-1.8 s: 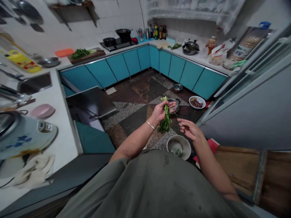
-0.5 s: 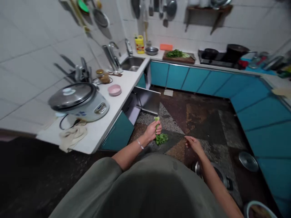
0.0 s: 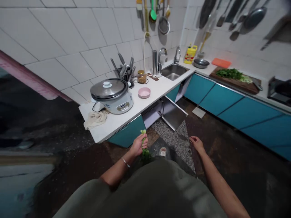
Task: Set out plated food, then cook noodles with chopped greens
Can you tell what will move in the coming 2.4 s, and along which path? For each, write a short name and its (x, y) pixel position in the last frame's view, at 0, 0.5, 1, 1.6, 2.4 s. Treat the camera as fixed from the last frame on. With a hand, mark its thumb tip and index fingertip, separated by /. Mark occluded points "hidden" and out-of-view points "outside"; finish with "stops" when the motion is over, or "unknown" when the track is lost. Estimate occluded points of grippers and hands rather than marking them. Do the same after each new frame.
bunch of leafy greens: (145, 148) (158, 125) (165, 136) (151, 122) (177, 60)
teal cabinet door with metal backing: (173, 113) (174, 113) (170, 112) (155, 106) hidden
left hand: (148, 133)/(146, 137) (160, 112)/(158, 117) (162, 122)/(163, 127) (152, 106)/(152, 113) (184, 46)/(181, 51)
right hand: (190, 138)/(191, 139) (185, 112)/(186, 114) (173, 114)/(174, 117) (159, 110)/(159, 112) (193, 76)/(192, 77)

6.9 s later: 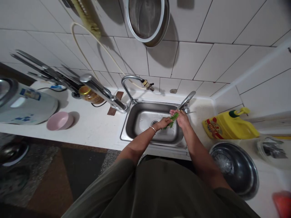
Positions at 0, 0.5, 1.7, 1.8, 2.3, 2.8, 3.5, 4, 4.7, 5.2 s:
left hand: (174, 121)/(171, 123) (160, 127)/(158, 126) unknown
right hand: (177, 108)/(176, 111) (177, 109)/(176, 112) (176, 112)/(175, 114) (175, 112)/(175, 114) (176, 113)/(175, 115) (176, 113)/(175, 114) (176, 113)/(175, 115) (174, 113)/(174, 115) (175, 113)/(174, 113) (177, 108)/(176, 114)

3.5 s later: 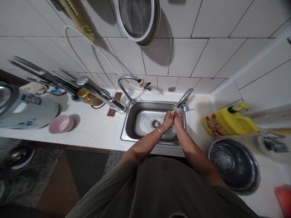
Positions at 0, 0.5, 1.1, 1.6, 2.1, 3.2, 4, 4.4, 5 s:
bunch of leafy greens: (173, 116) (173, 115) (172, 117) (172, 123) (173, 118) (175, 115) (174, 114) (174, 118) (175, 118)
left hand: (173, 112)/(173, 114) (173, 111)/(173, 111) (174, 109)/(176, 105) (176, 113)/(177, 111) (176, 109)/(176, 111) unknown
right hand: (174, 111)/(174, 113) (173, 112)/(173, 113) (174, 111)/(173, 111) (175, 107)/(174, 113) (178, 107)/(174, 109) (174, 114)/(174, 117) (173, 115)/(173, 111) (175, 112)/(172, 114) (176, 112)/(175, 114)

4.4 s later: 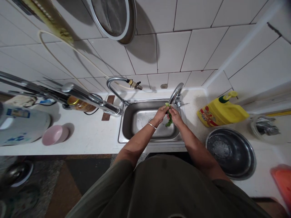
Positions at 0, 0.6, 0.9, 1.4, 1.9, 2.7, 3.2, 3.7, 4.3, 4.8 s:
bunch of leafy greens: (169, 115) (169, 114) (166, 112) (149, 113) (138, 117) (167, 112) (168, 111) (167, 116) (168, 114) (169, 113)
left hand: (171, 106)/(171, 110) (173, 103)/(174, 107) (166, 99)/(167, 105) (140, 101)/(144, 107) (137, 109)/(140, 113) (170, 105)/(169, 110) (172, 108)/(172, 110) (175, 111)/(174, 112) (174, 108)/(173, 111) (174, 105)/(171, 110)
right hand: (169, 108)/(167, 111) (169, 108)/(169, 110) (166, 112)/(167, 114) (162, 120)/(163, 120) (162, 125)/(162, 125) (169, 108)/(169, 111) (172, 112)/(172, 107) (168, 107)/(168, 108) (171, 103)/(168, 106) (167, 110)/(166, 110)

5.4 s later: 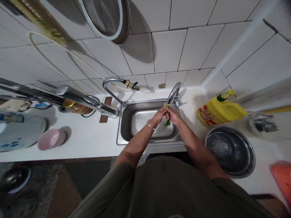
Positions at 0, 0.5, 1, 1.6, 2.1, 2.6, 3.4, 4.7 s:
bunch of leafy greens: (167, 114) (164, 108) (155, 101) (166, 112) (166, 115) (167, 117) (162, 104) (166, 114)
left hand: (169, 106)/(171, 109) (160, 91)/(161, 96) (151, 86)/(155, 92) (169, 107)/(169, 109) (168, 107)/(169, 110) (169, 106)/(170, 108) (159, 89)/(160, 95) (170, 111)/(169, 111)
right hand: (167, 107)/(167, 111) (166, 113)/(166, 116) (166, 125)/(166, 125) (166, 111)/(165, 112) (165, 111)/(164, 112) (168, 110)/(166, 112) (164, 116)/(165, 117) (175, 111)/(175, 108)

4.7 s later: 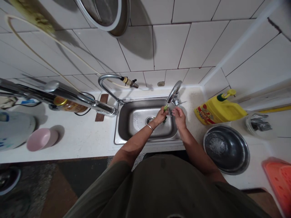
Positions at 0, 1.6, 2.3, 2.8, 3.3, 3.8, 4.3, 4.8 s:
bunch of leafy greens: (165, 113) (153, 123) (151, 112) (152, 109) (155, 111) (156, 109) (153, 115) (185, 162)
right hand: (175, 110)/(174, 107) (157, 112)/(155, 109) unknown

